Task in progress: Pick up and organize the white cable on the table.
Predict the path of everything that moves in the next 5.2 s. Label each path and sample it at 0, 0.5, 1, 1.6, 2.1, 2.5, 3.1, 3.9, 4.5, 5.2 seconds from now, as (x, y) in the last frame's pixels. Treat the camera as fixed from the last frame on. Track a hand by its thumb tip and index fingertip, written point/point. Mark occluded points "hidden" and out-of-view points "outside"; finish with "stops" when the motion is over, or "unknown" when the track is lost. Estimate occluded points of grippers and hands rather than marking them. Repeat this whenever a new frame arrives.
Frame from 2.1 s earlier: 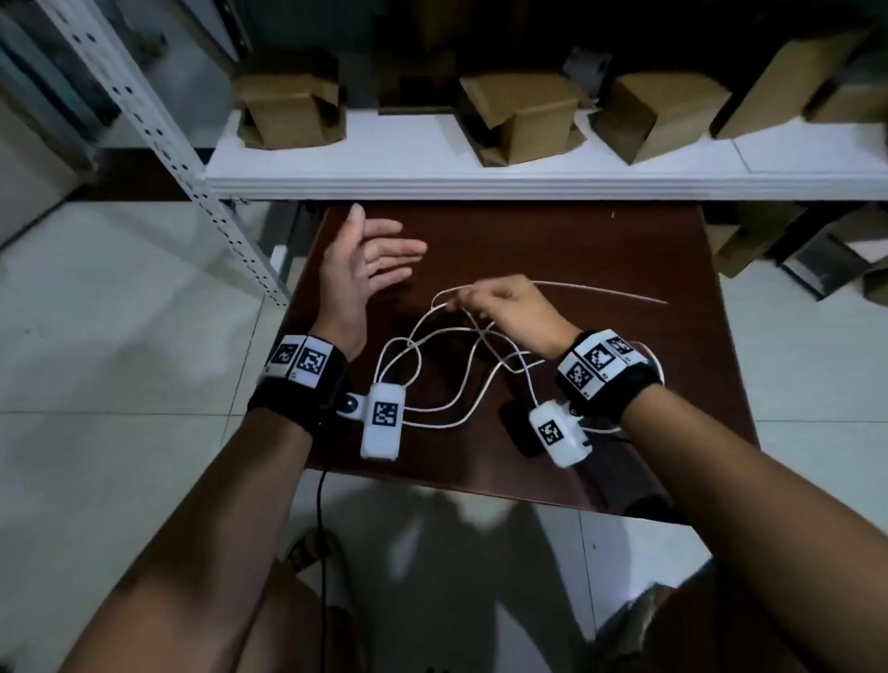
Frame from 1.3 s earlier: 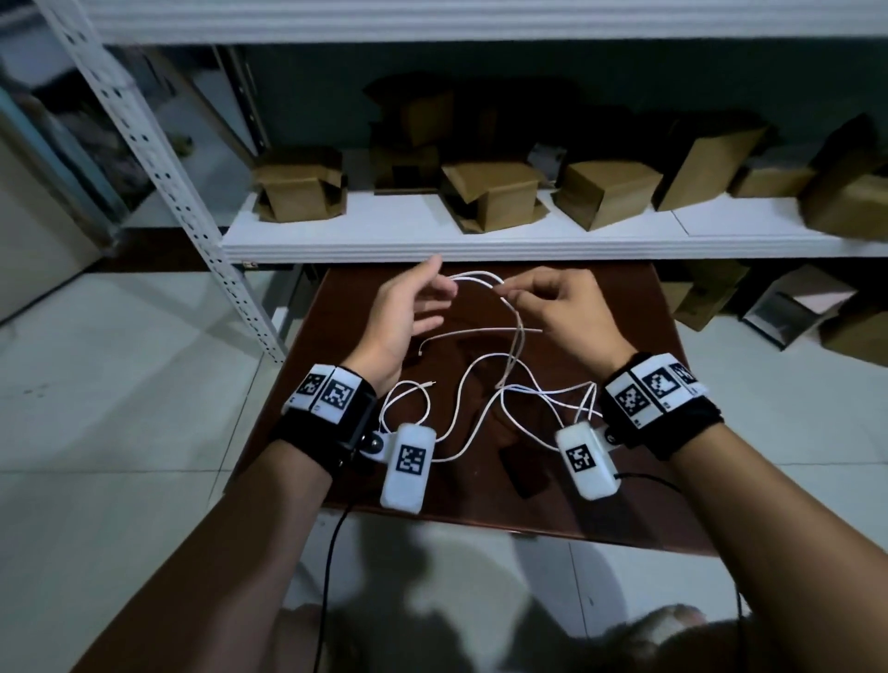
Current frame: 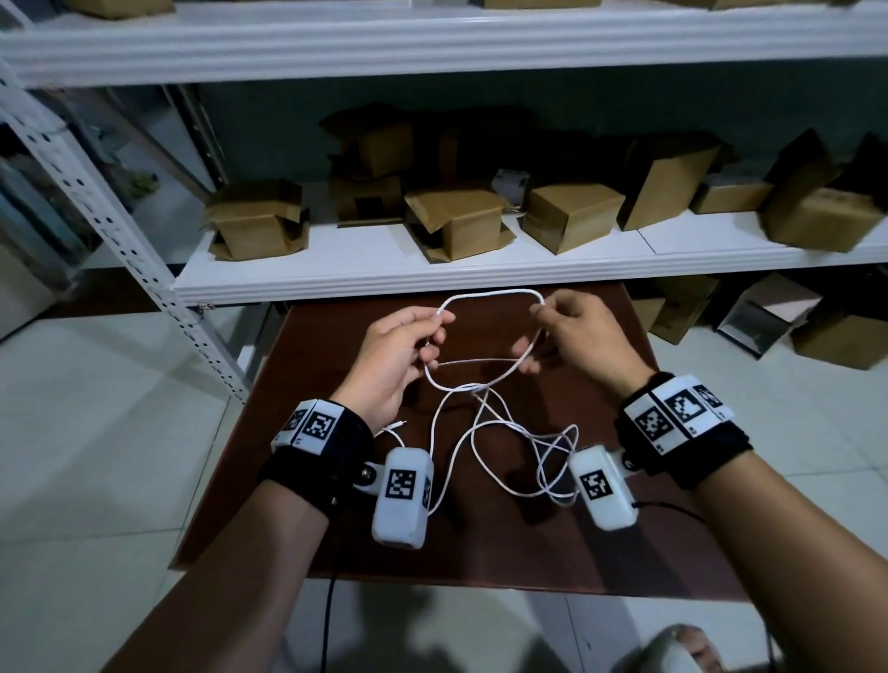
white cable: (484, 391) (497, 382) (501, 403) (505, 405) (500, 410) (475, 413) (463, 421) (490, 423) (489, 430) (487, 420)
left hand: (439, 325)/(452, 323) (438, 328)/(440, 330) (383, 377)/(389, 397) (410, 415)/(389, 442) (413, 361)/(412, 381) (423, 340)/(424, 321) (393, 301)/(395, 285) (371, 285)/(392, 292) (410, 319)/(420, 334) (423, 297)/(445, 305)
right hand: (536, 305)/(541, 320) (571, 263)/(583, 281) (546, 311)/(545, 324) (533, 328)/(564, 301) (520, 324)/(540, 297) (460, 349)/(469, 331) (427, 375)/(429, 394) (449, 360)/(466, 375) (445, 383)/(449, 371) (455, 343)/(464, 346)

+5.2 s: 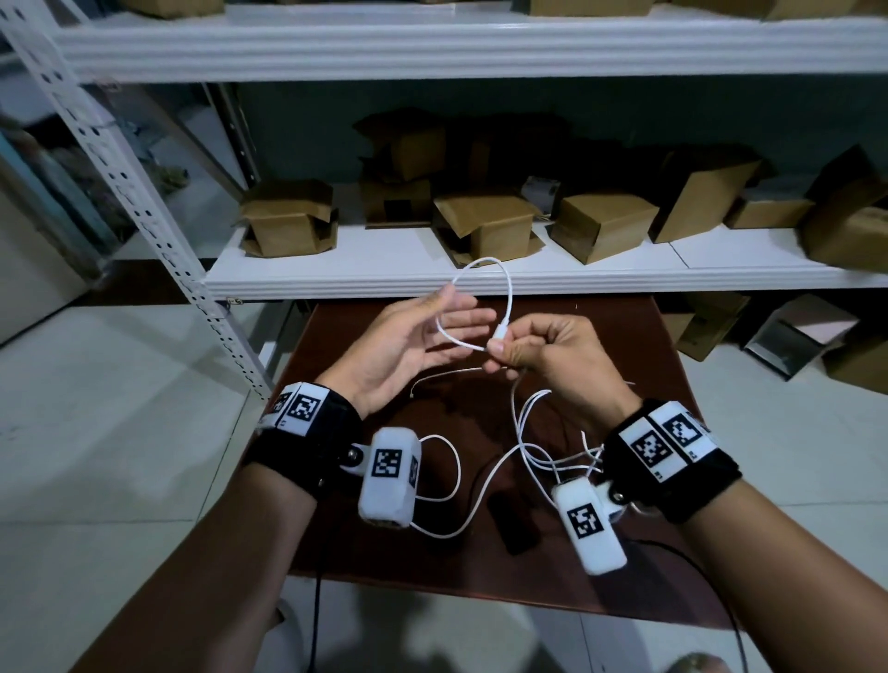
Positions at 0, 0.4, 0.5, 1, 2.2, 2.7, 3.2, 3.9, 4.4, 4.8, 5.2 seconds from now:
left hand: (459, 302)/(479, 311) (487, 353)/(489, 344) (485, 360)/(487, 351) (486, 351)/(488, 342) (467, 331)/(476, 319) (463, 325)/(468, 316) (460, 319)/(466, 310) (483, 327)/(490, 310) (421, 303)/(430, 293) (431, 305)/(432, 290) (445, 313)/(444, 301)
right hand: (488, 350)/(497, 353) (476, 370)/(494, 363) (475, 377)/(497, 359) (496, 354)/(509, 348) (496, 339)/(512, 338) (492, 340)/(517, 340) (492, 337)/(503, 339) (497, 334)/(508, 334) (481, 340)/(496, 360) (490, 336)/(502, 364) (500, 356)/(507, 370)

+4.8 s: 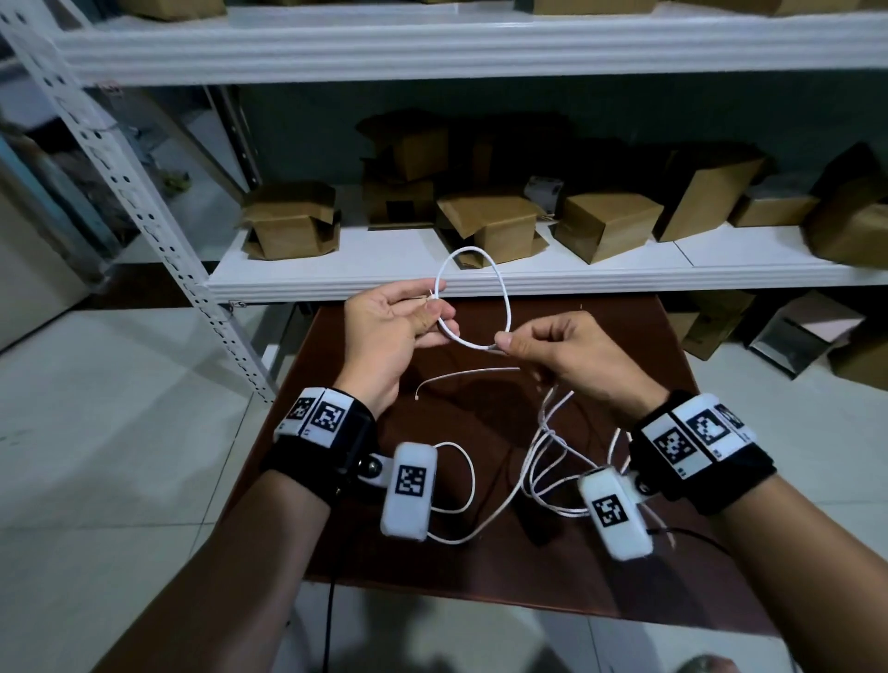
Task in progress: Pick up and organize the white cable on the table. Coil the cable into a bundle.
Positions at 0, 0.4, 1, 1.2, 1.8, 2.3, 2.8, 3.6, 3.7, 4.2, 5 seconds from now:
white cable: (536, 437) (537, 439) (532, 431) (530, 429) (519, 420) (515, 427) (507, 386) (508, 394) (508, 396) (504, 405) (504, 396)
left hand: (437, 306)/(438, 291) (451, 314)/(451, 302) (438, 307)/(441, 295) (427, 305)/(431, 295) (427, 305)/(426, 292) (414, 298)/(413, 287) (426, 298)/(425, 289) (467, 323)/(469, 313) (471, 326)/(473, 317) (462, 319)/(464, 307) (470, 312)/(501, 326)
right hand: (498, 337)/(510, 366) (508, 358)/(515, 371) (493, 362)/(493, 369) (490, 371)/(494, 375) (507, 328)/(497, 339) (498, 362)/(487, 350) (538, 321)/(525, 309) (537, 303)/(515, 315) (541, 300)/(518, 311) (524, 308)/(496, 328) (555, 299)/(560, 333)

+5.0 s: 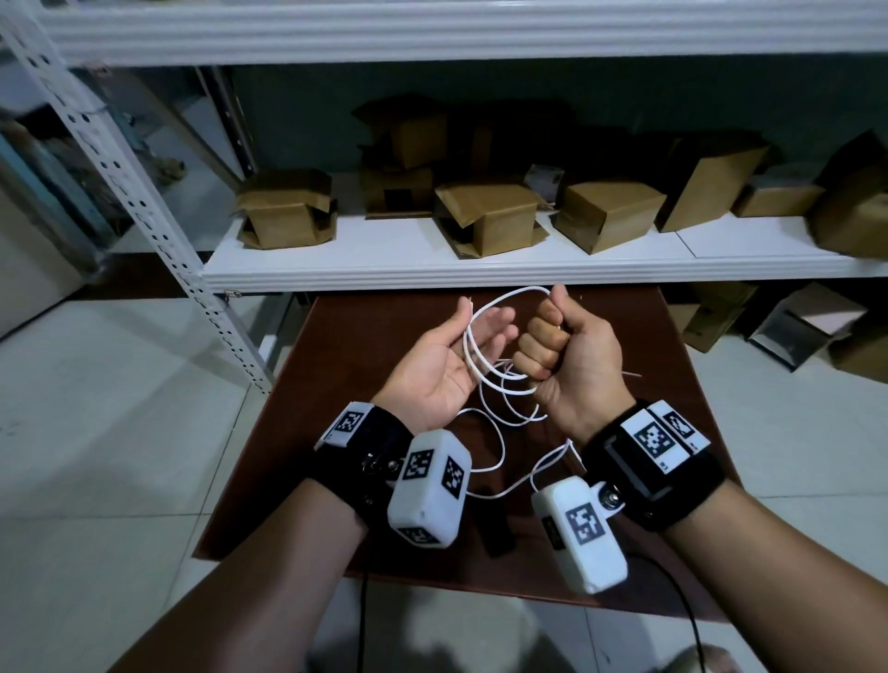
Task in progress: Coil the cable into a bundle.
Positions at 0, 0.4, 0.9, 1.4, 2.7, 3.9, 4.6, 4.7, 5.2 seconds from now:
white cable: (502, 387) (505, 389) (497, 400) (491, 393) (491, 419) (480, 416) (489, 398) (491, 392) (491, 400)
left hand: (468, 301)/(500, 316) (459, 296)/(471, 323) (485, 304)/(471, 335) (477, 299)/(473, 333) (511, 342)/(524, 364) (482, 355)/(450, 402) (490, 302)/(506, 336) (474, 284)/(493, 324) (495, 306)/(481, 333)
right hand: (555, 288)/(560, 323) (547, 291)/(552, 326) (519, 300)/(529, 338) (516, 300)/(534, 335) (503, 323)/(523, 370) (506, 318)/(531, 358) (532, 286)/(546, 331) (536, 280)/(548, 323) (526, 307)/(528, 352)

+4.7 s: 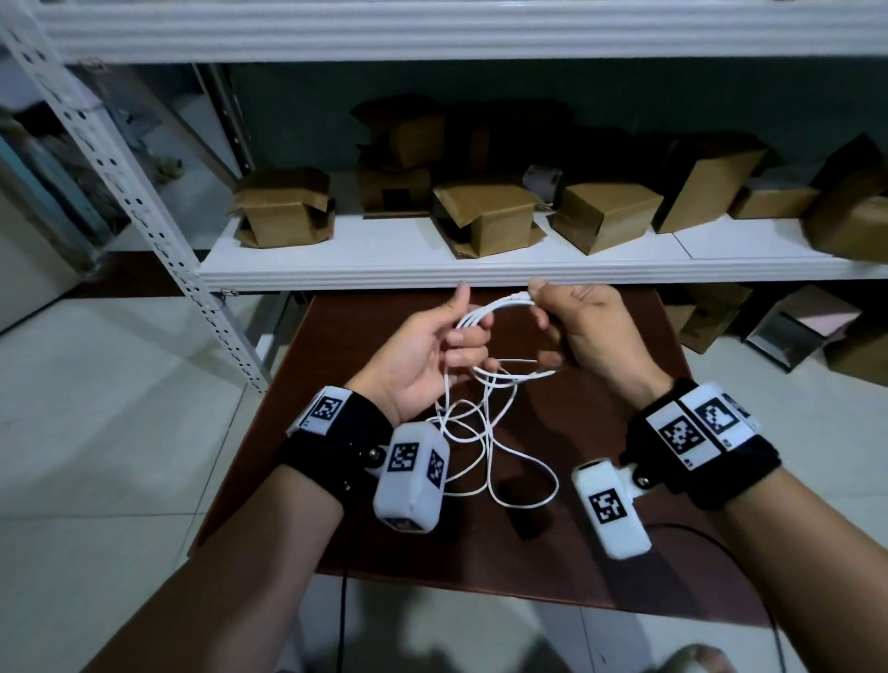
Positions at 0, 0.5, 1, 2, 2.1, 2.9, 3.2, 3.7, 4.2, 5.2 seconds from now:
white cable: (487, 391) (487, 399) (483, 401) (484, 416) (485, 422) (486, 408) (485, 415) (488, 405) (487, 425) (476, 403)
left hand: (471, 284)/(489, 324) (491, 305)/(477, 332) (499, 307)/(486, 350) (500, 325)/(477, 358) (506, 332)/(482, 364) (493, 308)/(484, 342) (497, 315)/(479, 353) (500, 305)/(487, 342) (521, 343)/(496, 379) (511, 362)/(496, 366)
right hand: (533, 279)/(544, 323) (523, 307)/(524, 351) (528, 327)/(562, 326) (499, 339)/(518, 373) (499, 368)/(505, 391) (509, 332)/(500, 339) (509, 347)/(502, 360) (525, 331)/(561, 328) (510, 381)/(506, 390) (536, 323)/(583, 321)

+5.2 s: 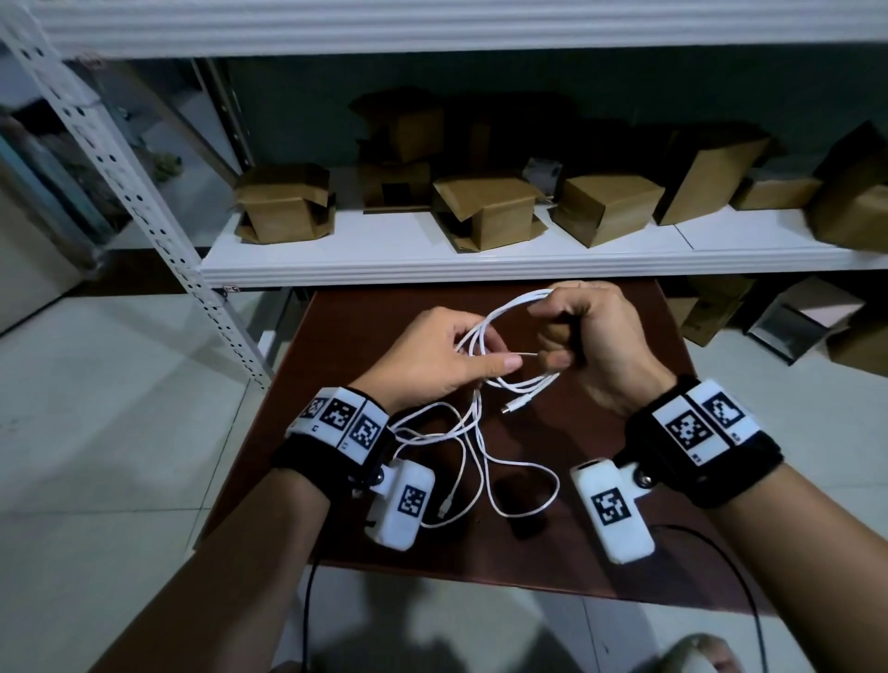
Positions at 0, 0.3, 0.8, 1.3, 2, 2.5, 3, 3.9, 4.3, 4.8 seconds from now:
white cable: (479, 395) (488, 390) (520, 359) (513, 365) (508, 356) (502, 353) (491, 404) (496, 437) (485, 414) (485, 423)
left hand: (513, 355)/(499, 359) (496, 333)/(516, 345) (507, 332)/(527, 354) (497, 374)/(530, 339) (512, 322)/(523, 330) (466, 303)/(472, 306) (494, 333)/(490, 351) (515, 366)/(515, 334) (503, 329)/(509, 342) (514, 345)/(506, 372)
right hand: (538, 315)/(585, 312) (550, 301)/(599, 305) (595, 278)/(639, 288) (579, 285)/(620, 298) (578, 290)/(615, 305) (548, 292)/(585, 311) (525, 320)/(563, 332) (494, 342)/(530, 388) (517, 314)/(530, 340) (505, 329)/(514, 367)

